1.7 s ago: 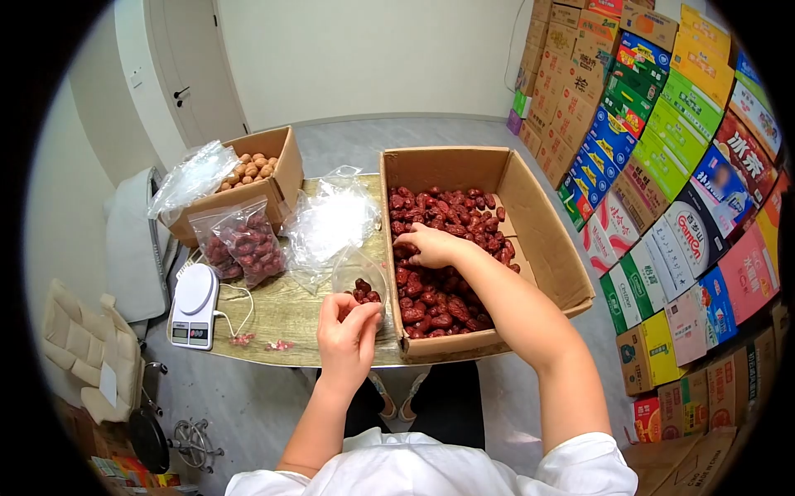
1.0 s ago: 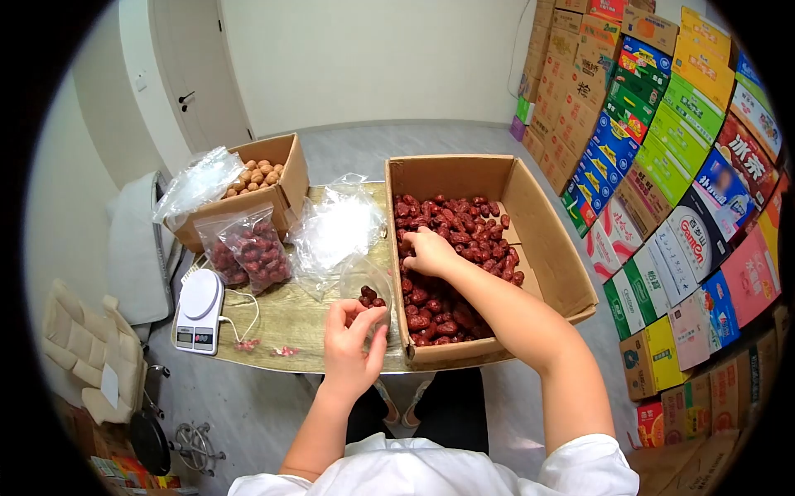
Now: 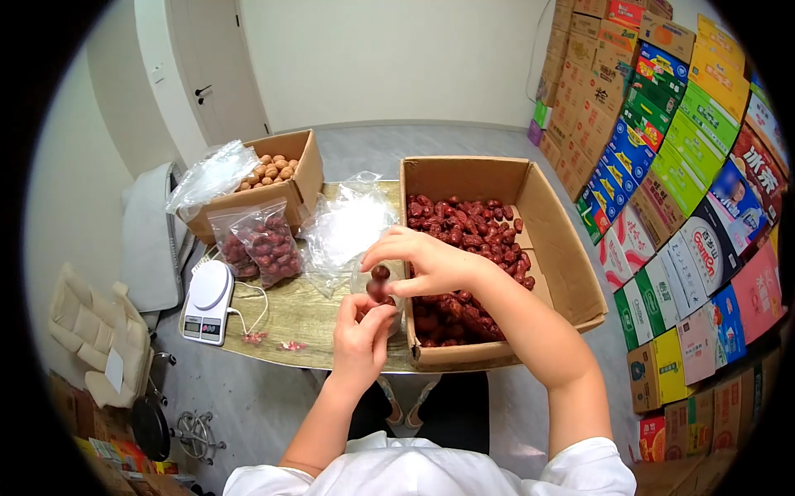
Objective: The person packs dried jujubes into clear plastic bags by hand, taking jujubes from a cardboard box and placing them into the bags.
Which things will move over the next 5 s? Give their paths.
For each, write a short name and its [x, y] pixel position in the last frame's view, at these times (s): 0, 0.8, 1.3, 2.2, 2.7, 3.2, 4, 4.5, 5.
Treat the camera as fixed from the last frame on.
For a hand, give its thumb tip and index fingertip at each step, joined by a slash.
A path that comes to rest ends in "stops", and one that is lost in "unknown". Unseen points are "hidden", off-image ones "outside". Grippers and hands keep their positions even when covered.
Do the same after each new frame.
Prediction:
handful of dried jujubes: hidden hidden hidden hidden hidden hidden [459, 232] [420, 208] [376, 279]
right hand: [390, 286]/[370, 268] [445, 237]/[431, 217] [451, 251]/[431, 235] [387, 269]/[375, 234] [430, 206]/[429, 198] [463, 246]/[449, 225] [475, 249]/[457, 232] [421, 228]/[410, 206] [395, 286]/[367, 270]

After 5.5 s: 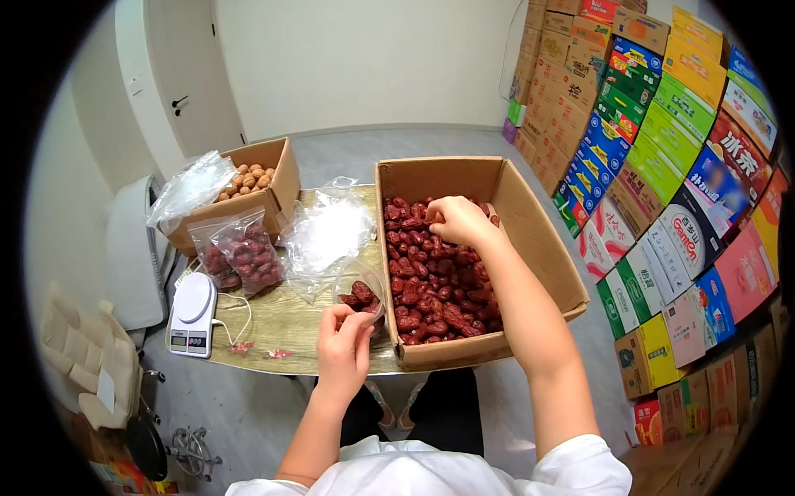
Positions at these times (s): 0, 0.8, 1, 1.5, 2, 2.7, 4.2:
handful of dried jujubes: hidden hidden hidden [435, 226] [358, 273] hidden hidden
left hand: [366, 327]/[369, 316] [367, 327]/[370, 317] [366, 326]/[366, 318] [357, 315]/[359, 310] [353, 309]/[359, 304] [337, 318]/[338, 310] [352, 322]/[354, 318]
right hand: [433, 230]/[429, 221] [437, 275]/[448, 257] [442, 275]/[450, 259] [430, 242]/[433, 227] [370, 287]/[356, 271] [385, 254]/[376, 254] [410, 254]/[406, 240]

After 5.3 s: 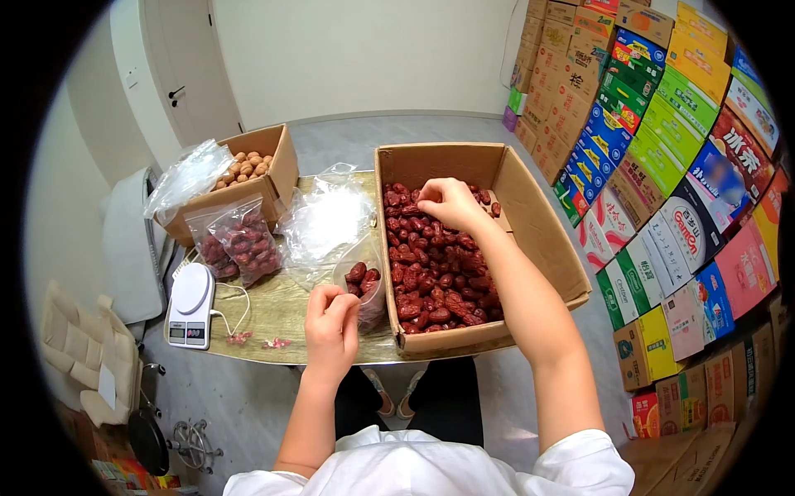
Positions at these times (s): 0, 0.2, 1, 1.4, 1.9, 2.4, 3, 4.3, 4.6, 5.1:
right hand: [419, 207]/[420, 202] [418, 240]/[412, 229] [421, 259]/[415, 245] [412, 262]/[410, 248] [404, 264]/[408, 244] [402, 212]/[406, 207] [379, 237]/[370, 227] [414, 278]/[410, 261] [415, 285]/[409, 266] [416, 283]/[410, 270]

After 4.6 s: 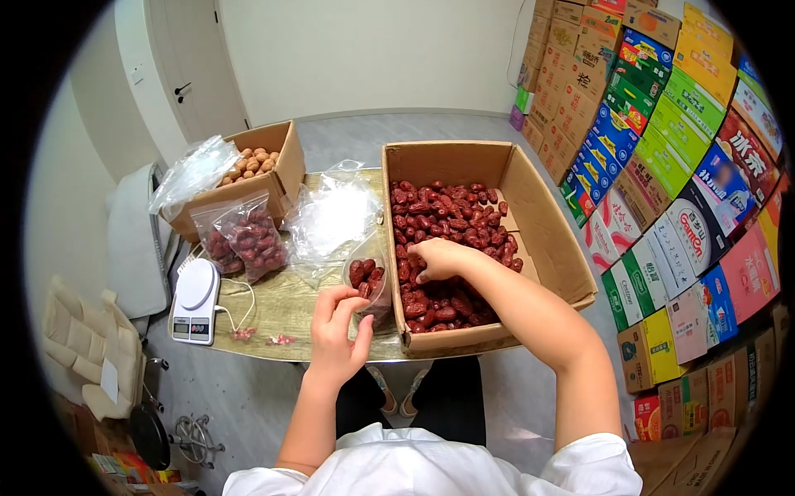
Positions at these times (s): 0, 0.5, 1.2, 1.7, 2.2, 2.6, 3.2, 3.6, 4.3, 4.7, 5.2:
handful of dried jujubes: hidden [412, 263] [411, 258] [389, 232] hidden hidden hidden hidden hidden hidden hidden
handful of dried jujubes: hidden hidden hidden hidden hidden hidden hidden [425, 267] [431, 220] [366, 266] hidden
left hand: [366, 315]/[364, 304] [358, 314]/[364, 305] [354, 311]/[365, 303] [364, 306]/[376, 290] [361, 309]/[372, 293] [356, 306]/[369, 296] [357, 308]/[368, 297] [357, 308]/[368, 297] [358, 312]/[367, 298] [358, 311]/[367, 298] [370, 305]/[326, 269]
right hand: [421, 283]/[416, 264] [422, 281]/[416, 268] [419, 282]/[418, 266] [401, 243]/[398, 225] [415, 223]/[415, 213] [446, 274]/[437, 262] [438, 293]/[429, 273] [435, 291]/[434, 272] [430, 238]/[421, 227] [381, 275]/[365, 258] [414, 225]/[414, 216]

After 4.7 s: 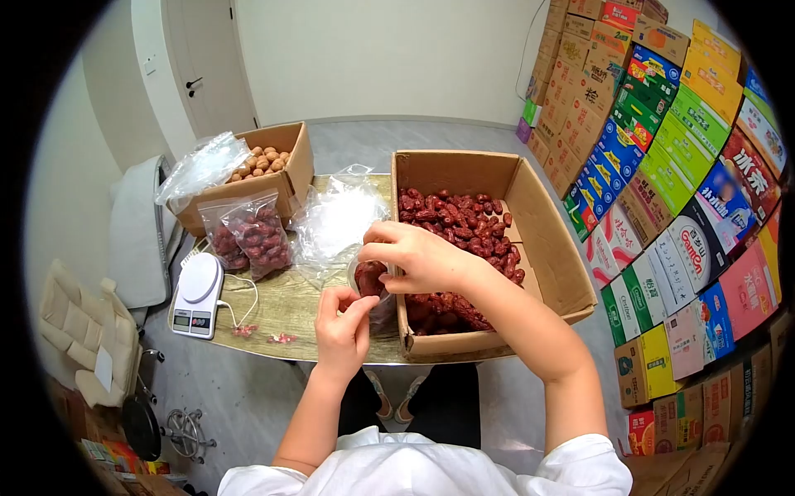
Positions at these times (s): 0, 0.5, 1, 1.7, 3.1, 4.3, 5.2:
clear zip bag of jujubes: [374, 288] [375, 284] [355, 284] [295, 315] [301, 324] [324, 339] [306, 333]
left hand: [363, 313]/[373, 300] [376, 308]/[334, 270] [320, 244]/[343, 238] [287, 278]/[310, 277] [262, 293]/[280, 294] [327, 296]/[326, 296] [267, 308]/[262, 307]
right hand: [387, 278]/[374, 261] [421, 232]/[422, 222] [417, 235]/[417, 225] [322, 308]/[327, 254] [352, 285]/[347, 289] [344, 292]/[345, 294] [352, 288]/[352, 290]

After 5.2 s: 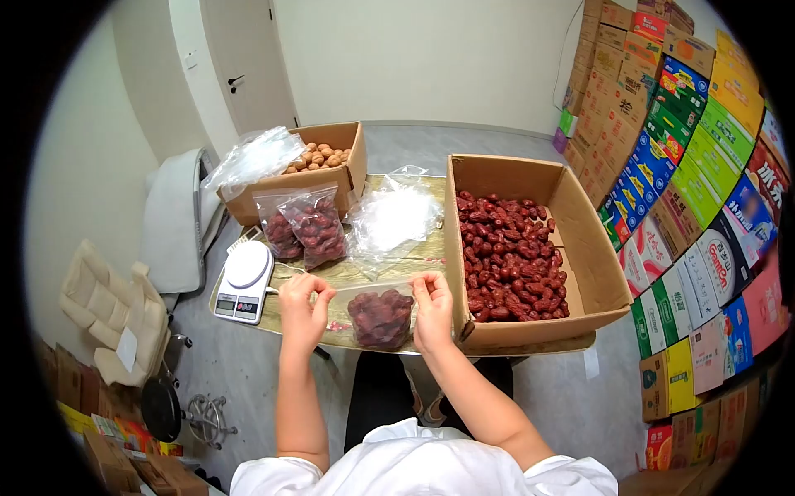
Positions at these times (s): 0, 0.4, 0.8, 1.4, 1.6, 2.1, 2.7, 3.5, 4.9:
clear zip bag of jujubes: [379, 314] [368, 315] [363, 309] [320, 287] [281, 256] [281, 250] [290, 251] stops
empty clear zip bag: hidden hidden hidden hidden hidden hidden [393, 223] [430, 231] [415, 264]
left hand: [329, 293]/[324, 292] [376, 337]/[367, 293] [375, 319]/[358, 292] [336, 293]/[319, 272] [288, 259]/[270, 242] [283, 253]/[255, 239] [417, 257]/[414, 239] [420, 277]/[416, 247] [413, 288]/[408, 271]
right hand: [415, 278]/[415, 280] [408, 272]/[405, 276] [390, 281]/[400, 273] [337, 316]/[349, 273] [355, 274]/[367, 206] [450, 225]/[452, 216] [453, 223]/[458, 218] [458, 217]/[455, 204] [448, 261]/[416, 238]

